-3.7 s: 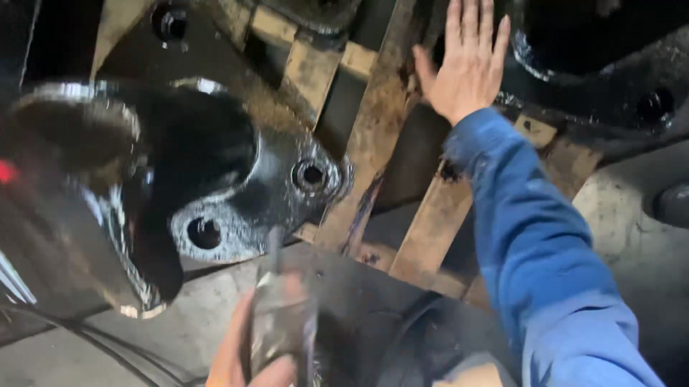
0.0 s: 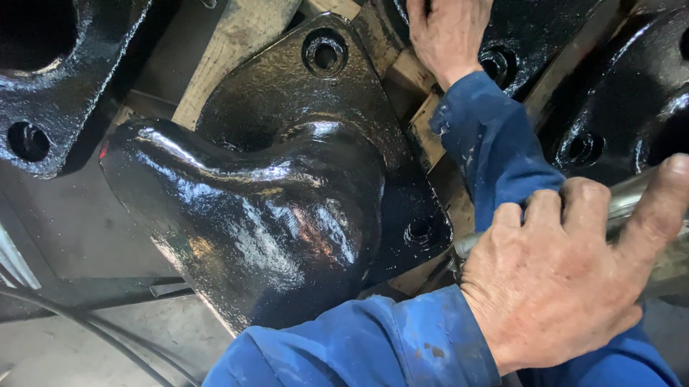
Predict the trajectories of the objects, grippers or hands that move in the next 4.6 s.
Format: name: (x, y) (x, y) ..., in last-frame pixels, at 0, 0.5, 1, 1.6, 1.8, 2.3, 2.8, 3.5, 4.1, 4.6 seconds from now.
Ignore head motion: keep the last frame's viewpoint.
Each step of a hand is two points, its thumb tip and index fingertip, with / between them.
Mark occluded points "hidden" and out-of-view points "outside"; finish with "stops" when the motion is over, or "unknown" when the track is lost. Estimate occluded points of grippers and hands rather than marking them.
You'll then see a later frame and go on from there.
clear plastic container with a paintbrush in it: (635, 220) (635, 211) (642, 210) (648, 204) (646, 205) (630, 201) (626, 203) (619, 205) (619, 221) (607, 233)
left hand: (625, 278)/(669, 179) (633, 260)/(660, 183) (629, 262)/(669, 184) (623, 241)/(678, 174) (637, 247)/outside (620, 241)/(670, 169) (611, 241)/(669, 171) (607, 242)/(645, 179) (614, 280)/(668, 152) (610, 310)/(654, 164)
right hand: outside/(424, 1) outside/(425, 0) (435, 2)/outside (417, 30)/outside (413, 34)/outside (418, 43)/(426, 3) (416, 45)/(421, 3) (413, 48)/(419, 15) (414, 52)/(422, 23) (490, 83)/(492, 67)

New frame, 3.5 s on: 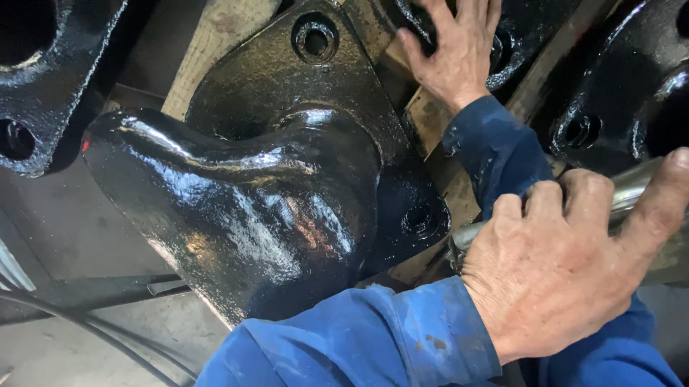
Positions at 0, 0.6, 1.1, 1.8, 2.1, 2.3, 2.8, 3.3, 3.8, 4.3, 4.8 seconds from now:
clear plastic container with a paintbrush in it: (628, 202) (627, 219) (615, 231) (606, 229) (598, 224) (592, 223) (602, 220) (595, 201) (492, 221) outside outside
left hand: (614, 239)/(656, 177) (621, 278)/(681, 149) (615, 307)/(665, 160) (606, 287)/(651, 159) (600, 286)/(641, 154) (597, 290)/(632, 154) (602, 286)/(631, 151) (588, 253)/(603, 112) (524, 223)/(471, 134) outside/(440, 367) outside
right hand: (414, 36)/(420, 1) (414, 41)/(423, 9) (494, 71)/(496, 54) (553, 40)/(564, 15) (541, 37)/(546, 21) (528, 44)/(536, 26) (516, 55)/(515, 31) (501, 243)/(487, 222) (440, 335)/(445, 278) (433, 320)/(433, 266) (433, 316)/(432, 268)

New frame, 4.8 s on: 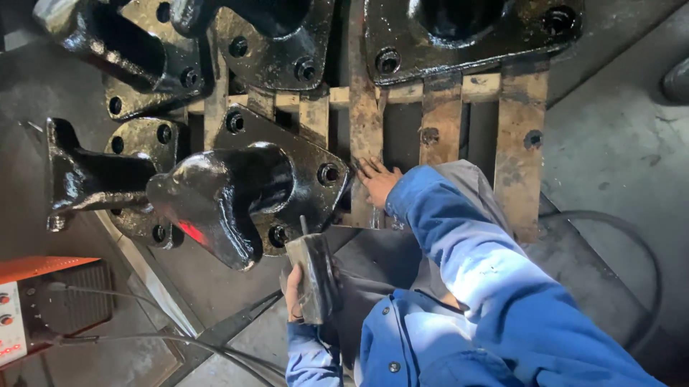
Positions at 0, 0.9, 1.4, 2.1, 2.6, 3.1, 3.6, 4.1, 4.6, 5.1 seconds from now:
clear plastic container with a paintbrush in it: (312, 277) (371, 244) (404, 281) (431, 287) (433, 282) (445, 275) (441, 278) stops
left hand: (295, 266)/(325, 257) (356, 231)/(362, 210) (388, 265)/(401, 245) (420, 273)/(419, 240) (429, 283)/(426, 245) (440, 282)/(435, 240) (437, 285)/(436, 244) (432, 288)/(437, 243) (432, 290)/(435, 244) (427, 289)/(436, 244)
right hand: (370, 203)/(360, 172) (376, 193)/(361, 169) (379, 183)/(359, 157) (371, 179)/(370, 169) (369, 172)/(361, 157) (354, 174)/(350, 165) (353, 175)/(339, 161) stops

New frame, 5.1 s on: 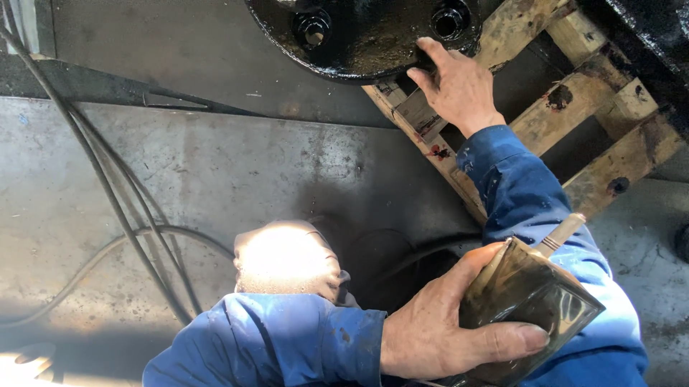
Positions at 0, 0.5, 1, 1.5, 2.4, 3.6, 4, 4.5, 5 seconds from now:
left hand: (546, 339)/(519, 256) (545, 342)/(520, 258) (544, 341)/(518, 257) (543, 346)/(531, 261) (530, 359)/(524, 270) (537, 360)/(526, 266) (536, 356)/(525, 266) (535, 357)/(527, 265) (540, 353)/(523, 262)
right hand: (411, 72)/(422, 39) (411, 69)/(421, 38) (411, 74)/(419, 29) (410, 82)/(412, 48) (413, 85)/(414, 58) (442, 90)/(455, 50) (445, 81)/(449, 52) (465, 55)/(476, 34) (456, 51)/(463, 40)

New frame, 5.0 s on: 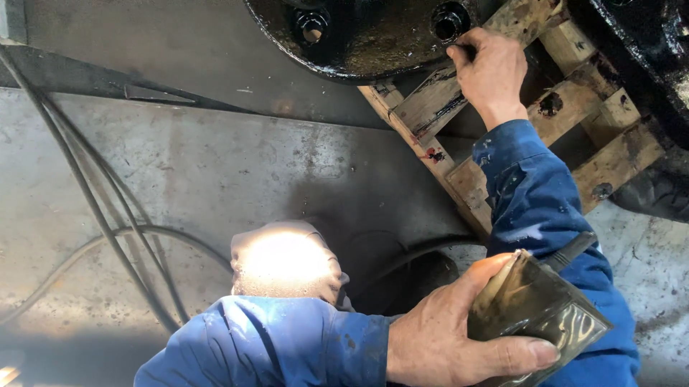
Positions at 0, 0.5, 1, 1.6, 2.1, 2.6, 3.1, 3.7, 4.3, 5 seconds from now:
right hand: (452, 52)/(459, 42) (455, 45)/(461, 38) (447, 53)/(459, 40) (448, 50)/(460, 41) (445, 50)/(457, 41) (441, 55)/(454, 44) (444, 58)/(435, 53) (441, 63)/(433, 56) (444, 59)/(435, 52) (430, 48)/(441, 40)

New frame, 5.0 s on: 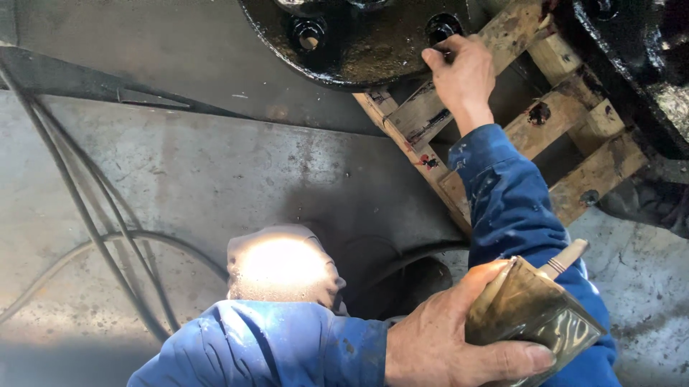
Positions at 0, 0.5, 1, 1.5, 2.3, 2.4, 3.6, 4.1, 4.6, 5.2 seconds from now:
clear plastic container with a paintbrush in it: (525, 324) (524, 323) (521, 321) (521, 322) (527, 322) (527, 323) (521, 320) (522, 323) (522, 326) (514, 310)
left hand: (547, 360)/(520, 276) (547, 362)/(525, 277) (543, 355)/(520, 272) (547, 359)/(522, 275) (544, 360)/(514, 271) (546, 359)/(518, 274) (546, 367)/(529, 279) (539, 360)/(521, 280) (538, 368)/(513, 274) (505, 369)/(509, 312)
right hand: (428, 53)/(438, 45) (431, 51)/(440, 43) (430, 51)/(438, 44) (430, 51)/(436, 44) (413, 62)/(438, 46) (412, 60)/(438, 45) (410, 54)/(439, 41) (409, 58)/(440, 35) (422, 41)/(436, 47) (404, 38)/(430, 39)

